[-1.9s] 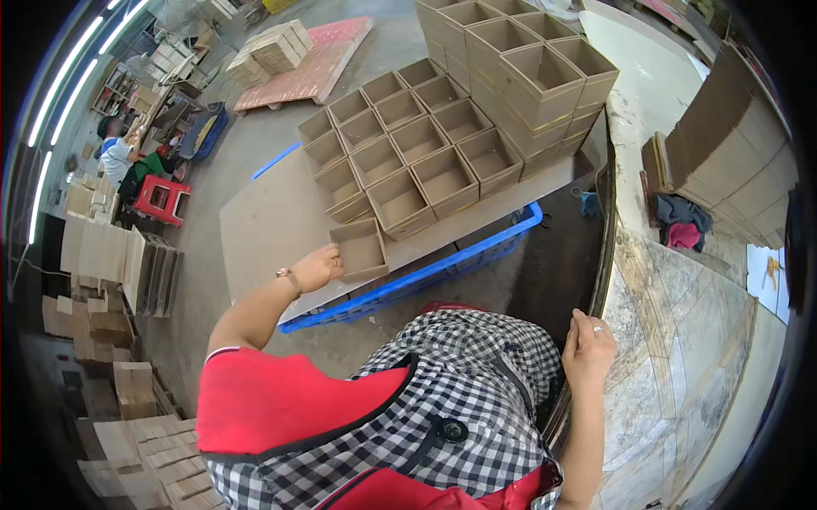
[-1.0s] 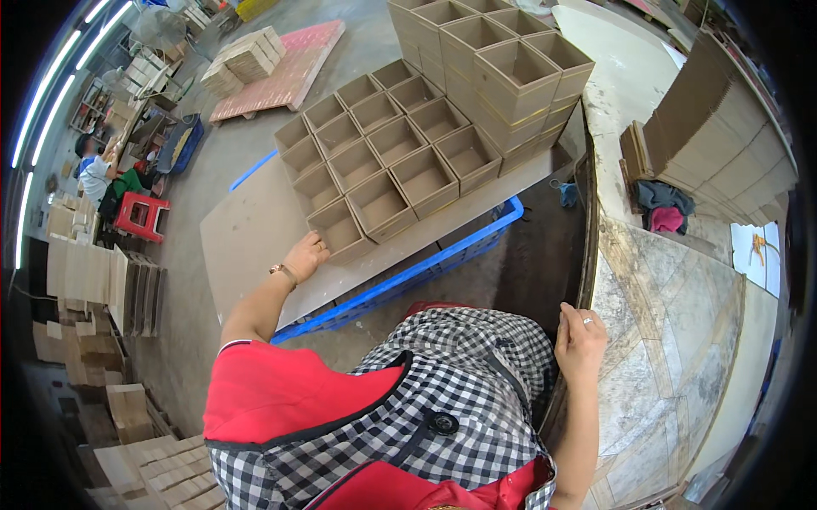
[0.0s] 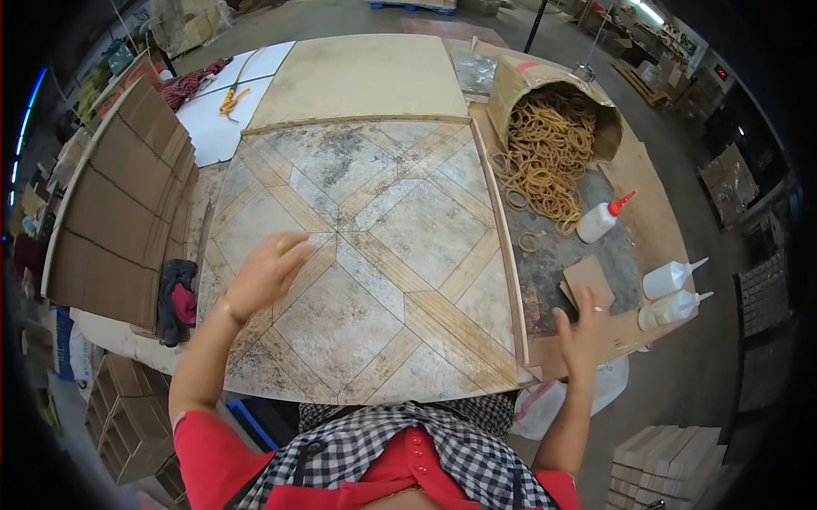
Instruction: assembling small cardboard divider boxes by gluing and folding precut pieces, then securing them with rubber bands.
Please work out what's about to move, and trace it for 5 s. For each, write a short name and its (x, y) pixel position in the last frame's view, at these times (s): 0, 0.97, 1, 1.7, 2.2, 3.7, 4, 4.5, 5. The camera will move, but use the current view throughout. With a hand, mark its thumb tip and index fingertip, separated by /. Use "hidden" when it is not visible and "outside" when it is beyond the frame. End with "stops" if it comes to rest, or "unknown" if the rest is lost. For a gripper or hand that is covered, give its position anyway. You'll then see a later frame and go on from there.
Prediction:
bunch of scored cardboard strips: (96, 134) (74, 166) (75, 170) (70, 174) (61, 168) (347, 240) (372, 263) (361, 289) (365, 276)
left hand: (301, 263)/(309, 250) (83, 215)/(62, 194) (83, 216)/(62, 194) (69, 205)/(54, 172) (60, 193)/(47, 117) (354, 303)/(318, 245) (359, 332)/(335, 254) (315, 330)/(345, 257) (308, 314)/(341, 258)
right hand: (559, 316)/(580, 286) (583, 303)/(611, 261) (583, 302)/(611, 260) (559, 267)/(581, 229) (479, 239)/(484, 187) (373, 294)/(378, 299) (387, 272)/(383, 258) (430, 312)/(405, 242) (455, 313)/(420, 247)

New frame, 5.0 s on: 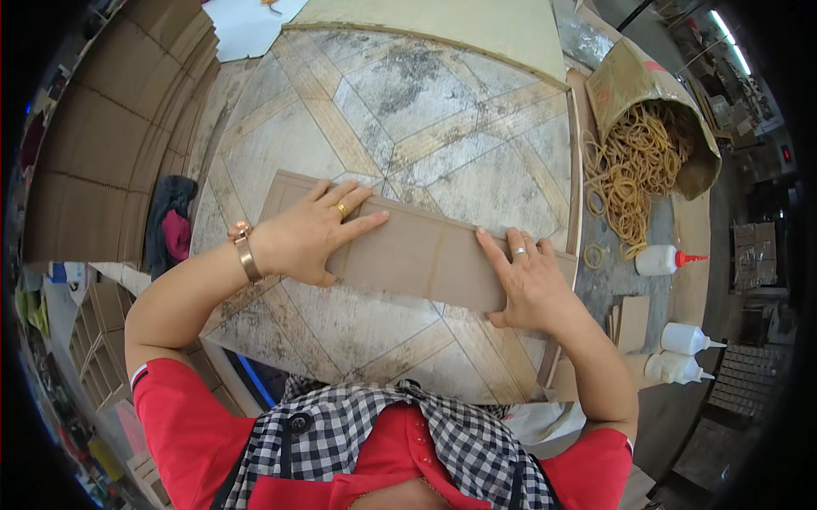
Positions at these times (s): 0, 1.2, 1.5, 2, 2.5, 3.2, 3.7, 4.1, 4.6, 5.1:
bunch of scored cardboard strips: (415, 252) (428, 153) (434, 147) (434, 157) (438, 149) stops
scored cardboard strip: hidden hidden hidden hidden (56, 103) (171, 288) (398, 295) (406, 335) (404, 319) (416, 319)
left hand: (329, 274)/(387, 216) (342, 218)/(394, 162) (350, 199)/(402, 143) (333, 265)/(367, 224) (61, 138)/(46, 116) (233, 320)/(196, 283) (301, 372)/(285, 328) (341, 376)/(360, 313) (326, 347)/(351, 290) (287, 117)/(298, 109)
right hand: (497, 313)/(486, 228) (508, 257)/(492, 179) (516, 234)/(506, 162) (496, 296)/(498, 240) (493, 293)/(500, 244) (215, 193)/(211, 187) (443, 335)/(417, 293) (446, 360)/(444, 306) (430, 361)/(437, 315) (597, 320)/(599, 310)

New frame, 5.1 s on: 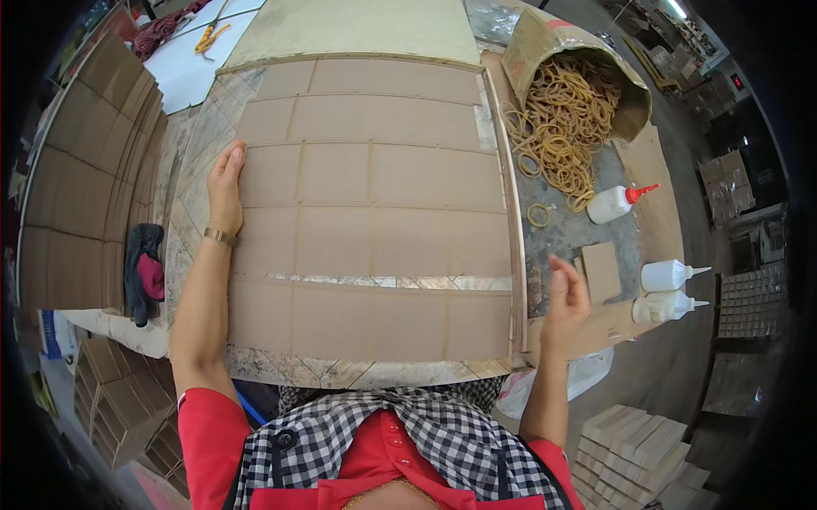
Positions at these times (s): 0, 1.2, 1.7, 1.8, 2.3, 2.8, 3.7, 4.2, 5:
stained white glue bottle: (655, 309) (655, 309) (655, 309) (655, 309) (648, 301) (645, 295) (613, 247) (577, 221) (448, 76)
left hand: (231, 151)/(241, 143) (269, 81)/(259, 77) (245, 117)/(242, 105) (247, 151)/(238, 133) (231, 220)/(231, 203) (300, 359)/(290, 321) (323, 351)/(314, 314) (314, 349)/(301, 314) (297, 350)/(260, 304)
right hand: (556, 273)/(556, 264) (609, 208)/(586, 179) (659, 286)/(652, 276) (658, 295)/(650, 283) (649, 317)/(640, 285) (656, 313)/(652, 291) (636, 255)/(626, 223) (588, 239)/(588, 201) (445, 63)/(460, 59)

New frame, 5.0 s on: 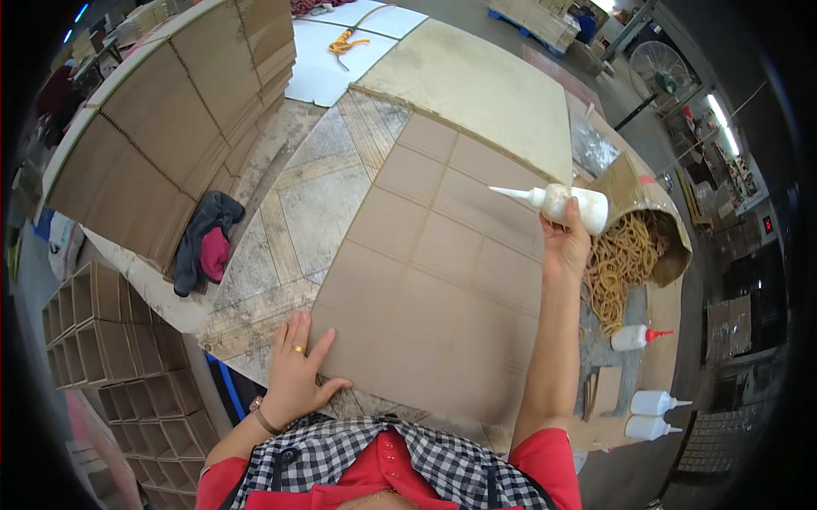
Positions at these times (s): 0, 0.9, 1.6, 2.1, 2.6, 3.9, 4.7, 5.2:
stained white glue bottle: (566, 207) (474, 97) (470, 92) (490, 104) (506, 115) (475, 98) (529, 132) (581, 176)
left hand: (348, 386)/(330, 333) (354, 398)/(346, 352) (348, 394)/(344, 352) (351, 397)/(344, 353) (351, 397)/(343, 352) (345, 392)/(342, 353) (349, 400)/(338, 352) (344, 400)/(330, 349)
right hand: (572, 198)/(577, 194) (453, 86)/(488, 99) (449, 86)/(484, 90) (472, 96)/(501, 99) (492, 107)/(513, 108) (455, 95)/(481, 89) (518, 128)/(535, 123) (575, 170)/(586, 169)

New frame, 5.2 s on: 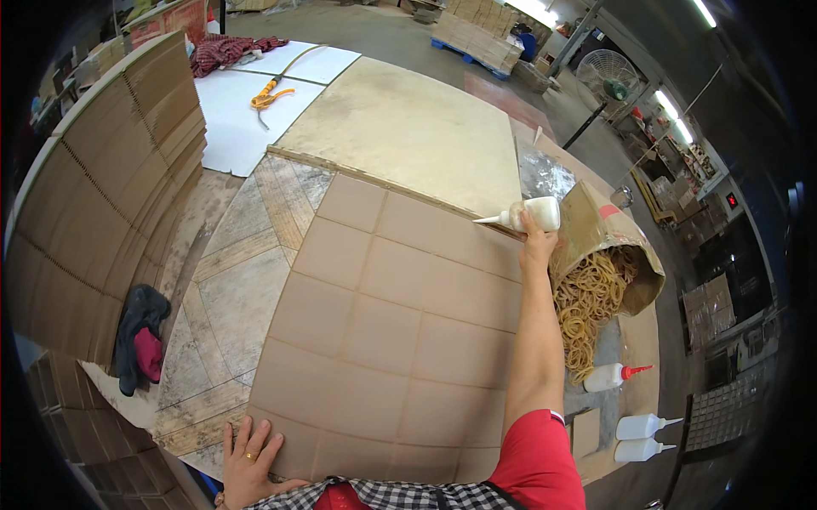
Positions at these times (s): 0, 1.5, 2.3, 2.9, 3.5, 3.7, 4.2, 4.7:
stained white glue bottle: (531, 215) (526, 354) (524, 495) outside (168, 481) (166, 469) (195, 470) (197, 484)
gray and pink cloth: (140, 339) (140, 339) (140, 339) (140, 339) (139, 350) (138, 407) (189, 406) (167, 444)
left hand: (303, 485)/(277, 440) (300, 475)/(297, 453) (528, 507)/(541, 489) outside/(369, 504) (178, 478)/(169, 468) (174, 466)/(167, 457) (206, 468)/(198, 463) (203, 481)/(198, 476)
right hand: (523, 210)/(536, 206) (556, 350)/(531, 339) (524, 501)/(499, 501) (514, 428)/(506, 441) (152, 340)/(152, 325) (128, 368)/(135, 370) (160, 339)/(171, 350) (159, 453)/(146, 410)

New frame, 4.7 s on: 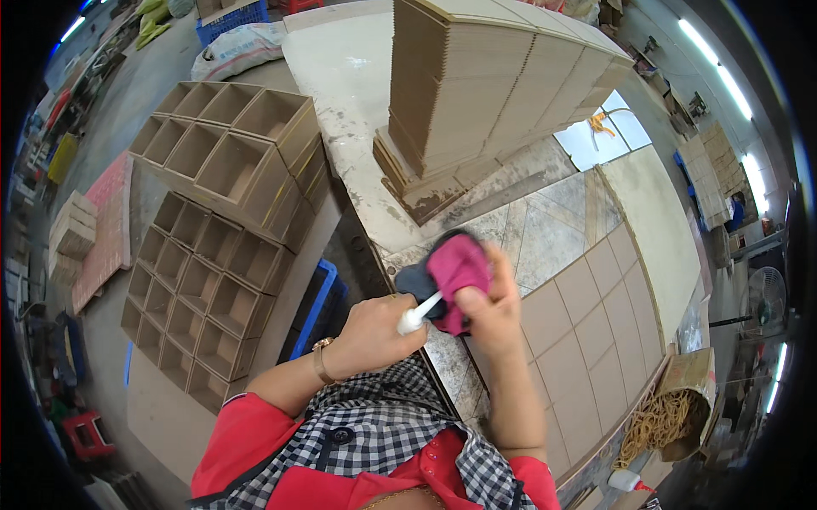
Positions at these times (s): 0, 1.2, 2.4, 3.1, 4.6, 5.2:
stained white glue bottle: (402, 325) (377, 279) (517, 354) (561, 407) outside (538, 503)
gray and pink cloth: (449, 280) (472, 202) stops
left hand: (424, 328)/(410, 320) (420, 291)/(413, 282) (532, 381)/(537, 376) (557, 435)/(565, 433) outside outside
right hand: (462, 283)/(475, 246) (487, 305)/(490, 294) (569, 427)/(584, 417) (561, 486)/(581, 482) outside outside

